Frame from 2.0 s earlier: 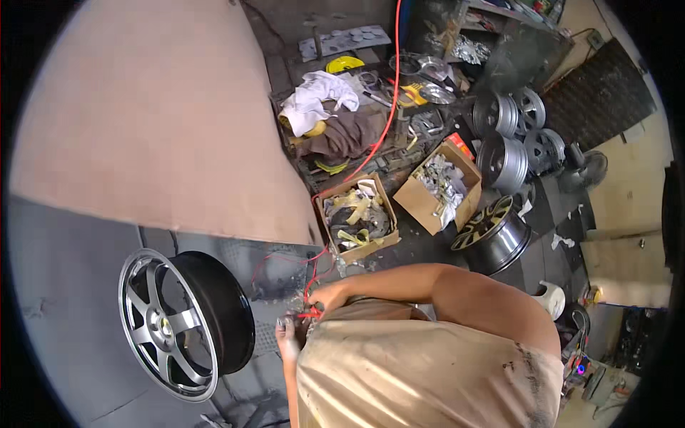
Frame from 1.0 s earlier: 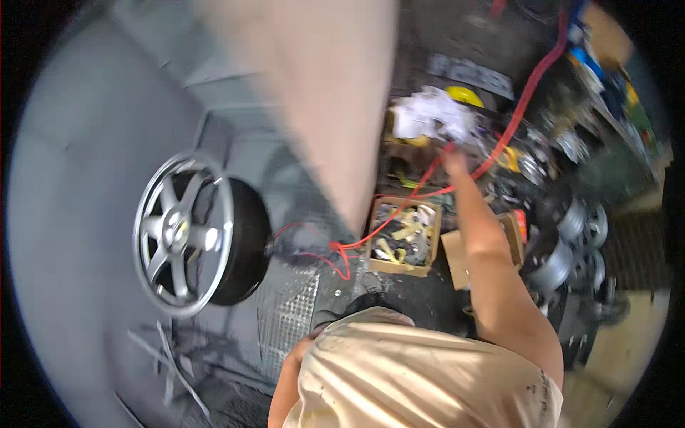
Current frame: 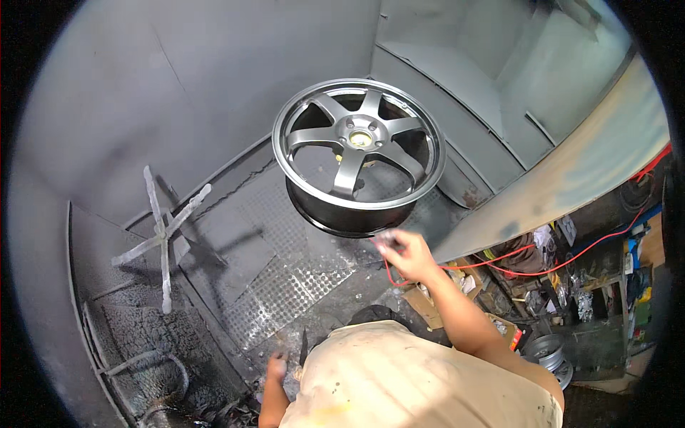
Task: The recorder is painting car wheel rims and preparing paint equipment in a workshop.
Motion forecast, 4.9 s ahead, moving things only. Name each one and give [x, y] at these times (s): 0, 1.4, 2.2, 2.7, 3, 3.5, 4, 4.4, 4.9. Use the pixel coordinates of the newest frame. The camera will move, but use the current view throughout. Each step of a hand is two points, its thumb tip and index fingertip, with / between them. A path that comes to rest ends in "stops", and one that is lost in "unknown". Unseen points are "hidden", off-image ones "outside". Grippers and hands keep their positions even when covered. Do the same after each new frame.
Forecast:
six-spoke silver and black wheel rim: [359, 152] [358, 151] [361, 147] [354, 147] [339, 145] [322, 187] [325, 420] outside outside
left hand: [287, 352]/[287, 352] [333, 169]/[318, 140] [353, 179]/[322, 154] [311, 124]/[307, 127] [320, 139]/[319, 140] [377, 214]/[351, 210] outside outside outside
right hand: [381, 250]/[381, 239] [395, 164]/[403, 158] [401, 172]/[407, 156] [399, 172]/[401, 154] [400, 164]/[390, 144] [389, 219]/[364, 211] [374, 329]/[347, 345] [383, 424]/outside outside

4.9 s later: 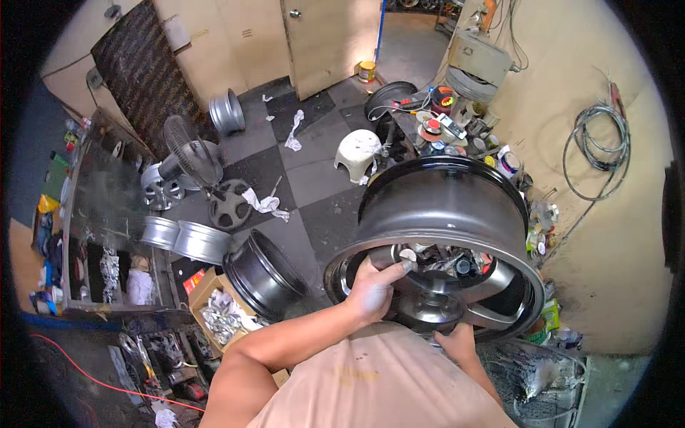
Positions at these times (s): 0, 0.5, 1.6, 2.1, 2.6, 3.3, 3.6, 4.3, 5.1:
six-spoke silver and black wheel rim: [439, 251] [363, 138] [319, 14] [349, 4] outside [442, 11] [456, 12] [492, 16] [508, 26]
left hand: [409, 267]/[411, 252] [311, 179]/[306, 175] [273, 32]/[273, 35] [310, 9]/[310, 11] outside [412, 1]/[415, 5] [420, 3]/[425, 7] [477, 12]/[479, 14] [493, 22]/[494, 23]
right hand: [435, 332]/[448, 331] [407, 234]/[413, 212] [327, 55]/[335, 62] [349, 42]/[356, 43] [372, 23]/[380, 29] [427, 27]/[431, 33] [444, 23]/[447, 30] [483, 32]/[488, 38] [503, 37]/[505, 45]

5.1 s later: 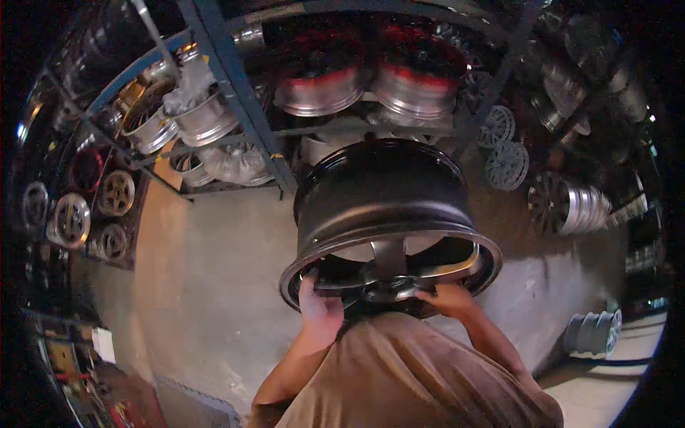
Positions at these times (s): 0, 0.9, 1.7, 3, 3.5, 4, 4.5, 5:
six-spoke silver and black wheel rim: [385, 230] [348, 220] [343, 204] stops
left hand: [315, 270]/[321, 261] [305, 230]/[311, 231] [313, 213]/[317, 213] [318, 258]/[316, 253] [285, 276]/[286, 272] [343, 261]/[345, 257] [356, 351]/[359, 347] [395, 341]/[394, 342]
right hand: [415, 294]/[427, 283] [364, 246]/[368, 235] [363, 224]/[367, 216] [402, 291]/[404, 295] [369, 345]/[373, 346] [373, 365]/[377, 367] [332, 408]/[329, 409] [326, 399]/[321, 398]

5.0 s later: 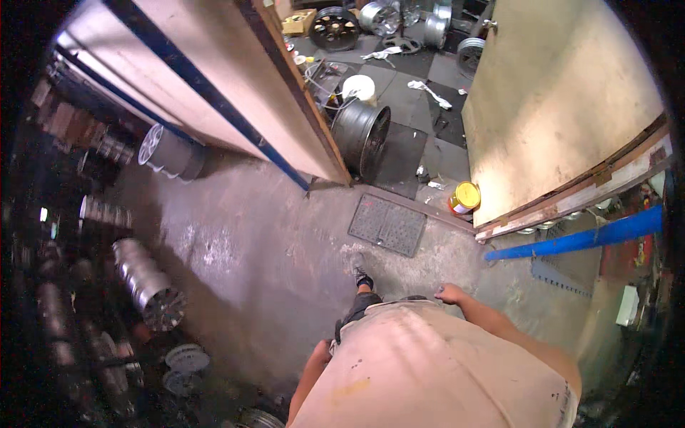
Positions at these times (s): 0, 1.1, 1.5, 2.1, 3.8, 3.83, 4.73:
five-spoke grey wheel rim with red-logo cap: [361, 137] [361, 137] [361, 137] [365, 145] [407, 88] [407, 86] [416, 44]
left hand: [331, 344]/[333, 340] [385, 179]/[380, 181] [394, 124]/[390, 130] [373, 132]/[377, 130] [412, 81]/[410, 85] [413, 78]/[410, 83] [414, 40]/[415, 42]
right hand: [434, 295]/[440, 292] [478, 227]/[478, 231] [471, 182]/[474, 185] [470, 81]/[476, 87] [439, 55]/[440, 57] [438, 54]/[439, 56] [420, 37]/[421, 35]

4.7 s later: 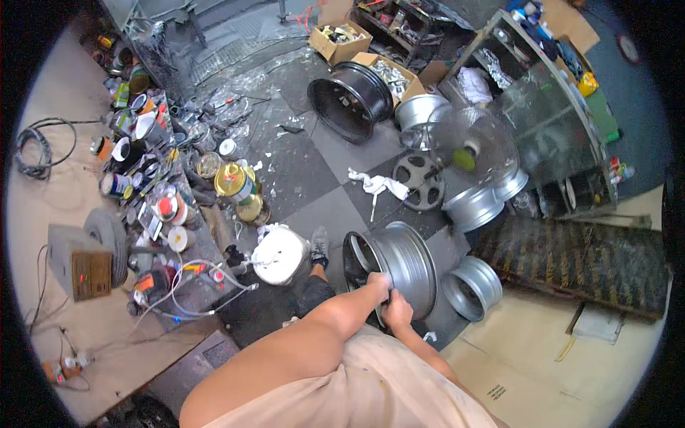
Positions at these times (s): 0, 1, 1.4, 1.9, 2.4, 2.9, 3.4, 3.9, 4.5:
five-spoke grey wheel rim with red-logo cap: [392, 273] [337, 104] [320, 30] [285, 1] outside outside outside outside outside
left hand: [387, 277]/[388, 277] [263, 140]/[286, 142] [240, 55]/[253, 59] [224, 40]/[234, 42] [222, 5]/[228, 8] outside outside outside outside
right hand: [386, 303]/[392, 298] [396, 75]/[396, 68] [397, 28]/[395, 24] outside outside outside outside outside outside

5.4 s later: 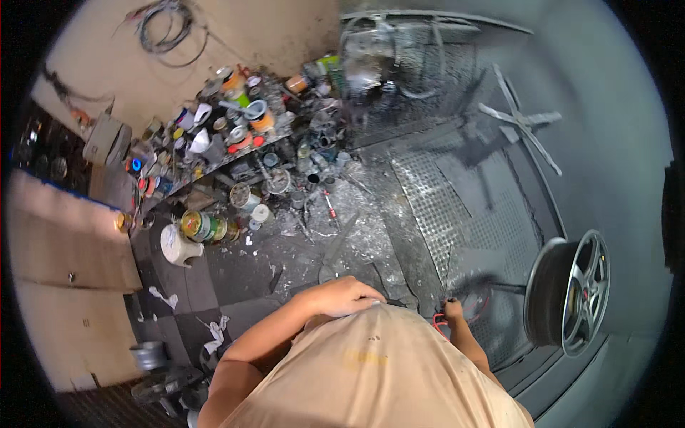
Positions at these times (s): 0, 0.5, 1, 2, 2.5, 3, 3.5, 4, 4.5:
left hand: [376, 305]/[382, 299] [268, 280]/[267, 276] [288, 250]/[288, 248] [264, 216]/[264, 217] [242, 207]/[242, 208] [290, 137]/[289, 138] [321, 196]/[325, 194] [270, 236]/[273, 234] [310, 291]/[311, 284]
right hand: [441, 299]/[442, 298] [372, 252]/[376, 249] [375, 237]/[379, 236] [338, 191]/[345, 193] [339, 176]/[346, 177] [421, 251]/[418, 258] [332, 299]/[332, 302] [388, 357]/[385, 355] [428, 419]/[427, 416]

